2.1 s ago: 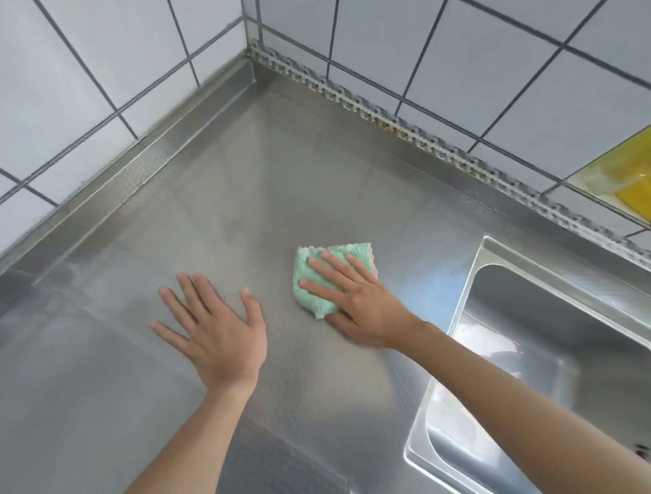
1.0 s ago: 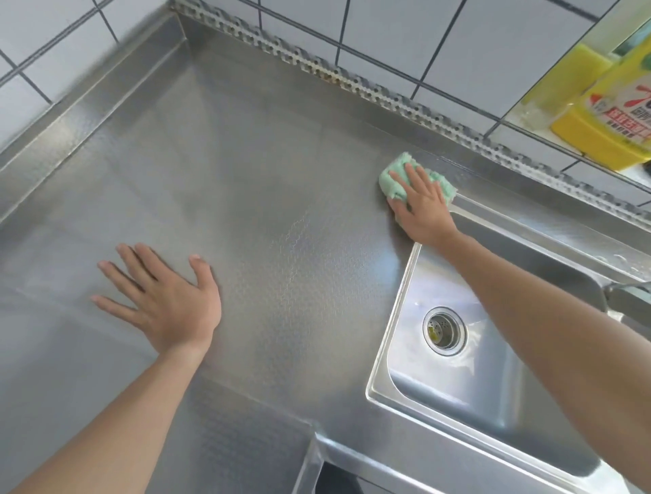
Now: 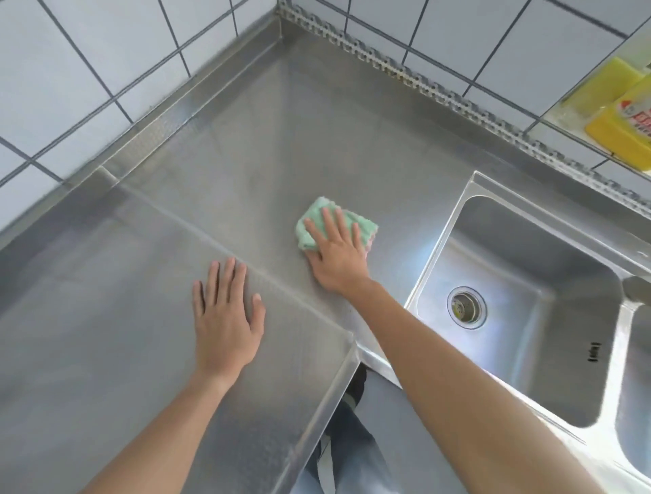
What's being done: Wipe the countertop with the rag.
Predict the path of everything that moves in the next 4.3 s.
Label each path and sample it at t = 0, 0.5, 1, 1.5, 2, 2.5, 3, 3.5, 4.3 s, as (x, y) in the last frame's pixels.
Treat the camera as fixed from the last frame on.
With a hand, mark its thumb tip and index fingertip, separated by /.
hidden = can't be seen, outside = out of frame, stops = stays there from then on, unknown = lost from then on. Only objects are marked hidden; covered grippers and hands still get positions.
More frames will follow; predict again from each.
green cleaning rag: (335, 227) (391, 288) (429, 373) (434, 361) (592, 460) outside (580, 466) (638, 482) outside
left hand: (252, 297)/(237, 269) (254, 298)/(238, 270) (348, 320)/(341, 297) (387, 334)/(367, 296) (450, 398)/(446, 360) (477, 429)/(478, 391) (528, 396)/(517, 380) (529, 400)/(507, 378) (583, 445)/(585, 427)
right hand: (309, 247)/(310, 218) (369, 305)/(370, 275) (410, 402)/(405, 359) (411, 384)/(412, 344) (550, 448)/(562, 420) outside/(633, 491) (548, 487)/(555, 439) (594, 460)/(609, 438) outside/(614, 474)

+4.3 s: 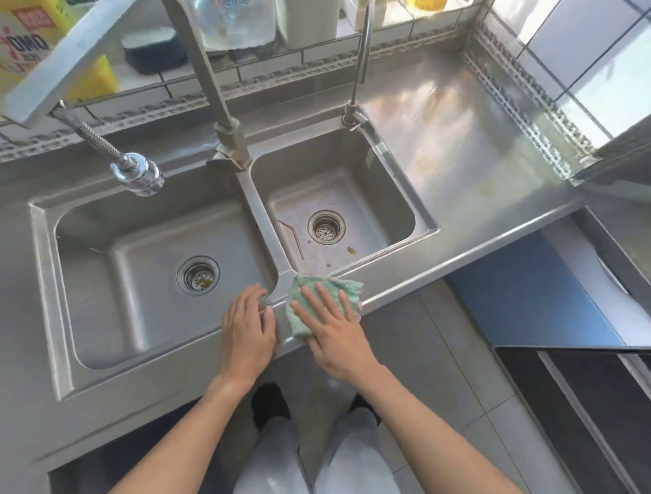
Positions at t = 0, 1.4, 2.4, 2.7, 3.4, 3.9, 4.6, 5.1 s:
green cleaning rag: (322, 304) (432, 256) (533, 208) (482, 206) (488, 207) (509, 152) (486, 130) (515, 141)
left hand: (266, 309)/(264, 294) (369, 258)/(351, 247) (447, 224)/(414, 205) (445, 224)/(414, 207) (433, 200)/(403, 200) (442, 189)/(401, 184) stops
right hand: (310, 337)/(296, 303) (428, 283)/(410, 256) (511, 209)/(514, 193) (463, 227)/(459, 201) (487, 233)/(467, 208) (488, 168)/(485, 147) (468, 146)/(464, 126) (502, 162)/(494, 138)

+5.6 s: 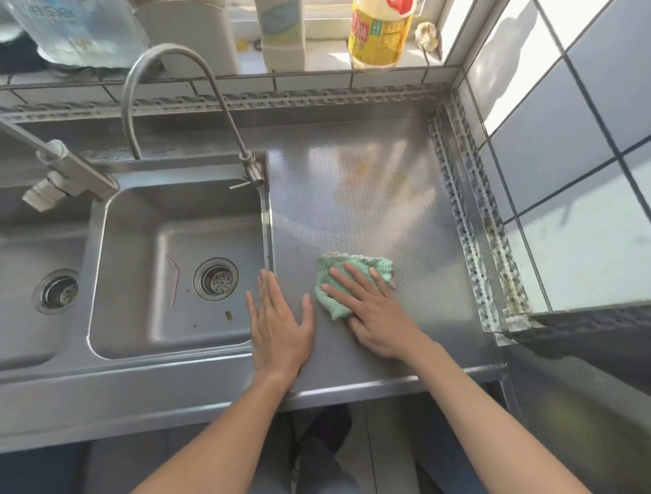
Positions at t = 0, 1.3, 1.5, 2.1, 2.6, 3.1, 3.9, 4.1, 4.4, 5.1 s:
green cleaning rag: (352, 282) (305, 259) (384, 273) (396, 270) (392, 203) (405, 171) (343, 166) (358, 206) (389, 144) (417, 137)
left hand: (304, 296)/(264, 272) (276, 326)/(265, 297) (280, 283)/(267, 254) (316, 248)/(303, 217) stops
right hand: (351, 313)/(325, 283) (299, 289)/(278, 255) (372, 304)/(359, 267) (382, 302)/(372, 264) (366, 225)/(370, 193) (383, 188)/(387, 159) (328, 188)/(319, 160) (357, 235)/(334, 202) (370, 160)/(368, 134) (400, 150)/(403, 126)

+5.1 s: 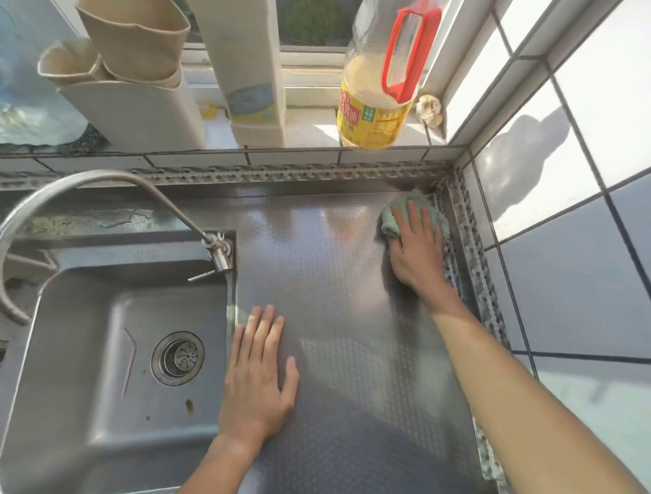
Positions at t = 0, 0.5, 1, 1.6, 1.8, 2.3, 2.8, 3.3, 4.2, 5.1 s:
green cleaning rag: (414, 219) (295, 274) (347, 387) (348, 372) (340, 493) (345, 438) outside outside outside outside
left hand: (288, 358)/(278, 316) (286, 357)/(275, 315) (289, 355)/(276, 317) outside/(267, 461) outside/(268, 460) outside/(268, 459) outside/(269, 470) outside outside outside
right hand: (393, 232)/(398, 203) (300, 300)/(267, 274) (334, 434)/(314, 385) (315, 400)/(318, 357) outside/(306, 488) (313, 457)/(318, 410) outside outside outside outside

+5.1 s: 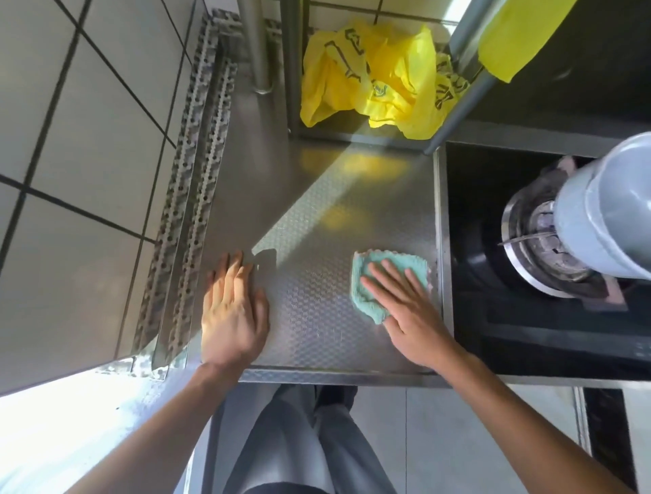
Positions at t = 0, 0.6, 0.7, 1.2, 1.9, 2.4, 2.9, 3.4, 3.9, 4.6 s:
green cleaning rag: (389, 283) (370, 239) (366, 285) (369, 216) (349, 190) (416, 196) (246, 207) (355, 169) (368, 257) (330, 323)
left hand: (257, 291)/(245, 267) (259, 289)/(244, 264) (259, 288)/(244, 263) (258, 290)/(245, 264) (256, 291)/(246, 266) (256, 292)/(245, 271) (256, 292)/(246, 270) (256, 291)/(246, 268) (257, 293)/(244, 267) (244, 338)/(234, 304)
right hand: (392, 309)/(367, 275) (362, 264)/(347, 234) (366, 314)/(343, 281) (353, 236)/(346, 206) (329, 211)/(326, 179) (404, 218)/(400, 184) (249, 237)/(227, 213) (336, 188)/(331, 160) (366, 284)/(347, 253) (336, 352)/(308, 322)

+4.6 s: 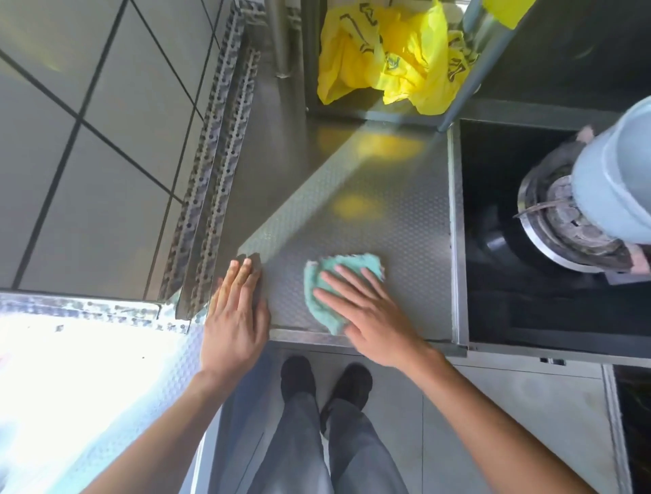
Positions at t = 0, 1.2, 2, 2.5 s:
green cleaning rag: (343, 288) (405, 290) (513, 360) (527, 387)
left hand: (260, 299)/(252, 267) (240, 311)/(246, 301) outside outside
right hand: (348, 317)/(321, 286) (434, 315)/(401, 282) (539, 362)/(483, 348) (539, 384)/(494, 386)

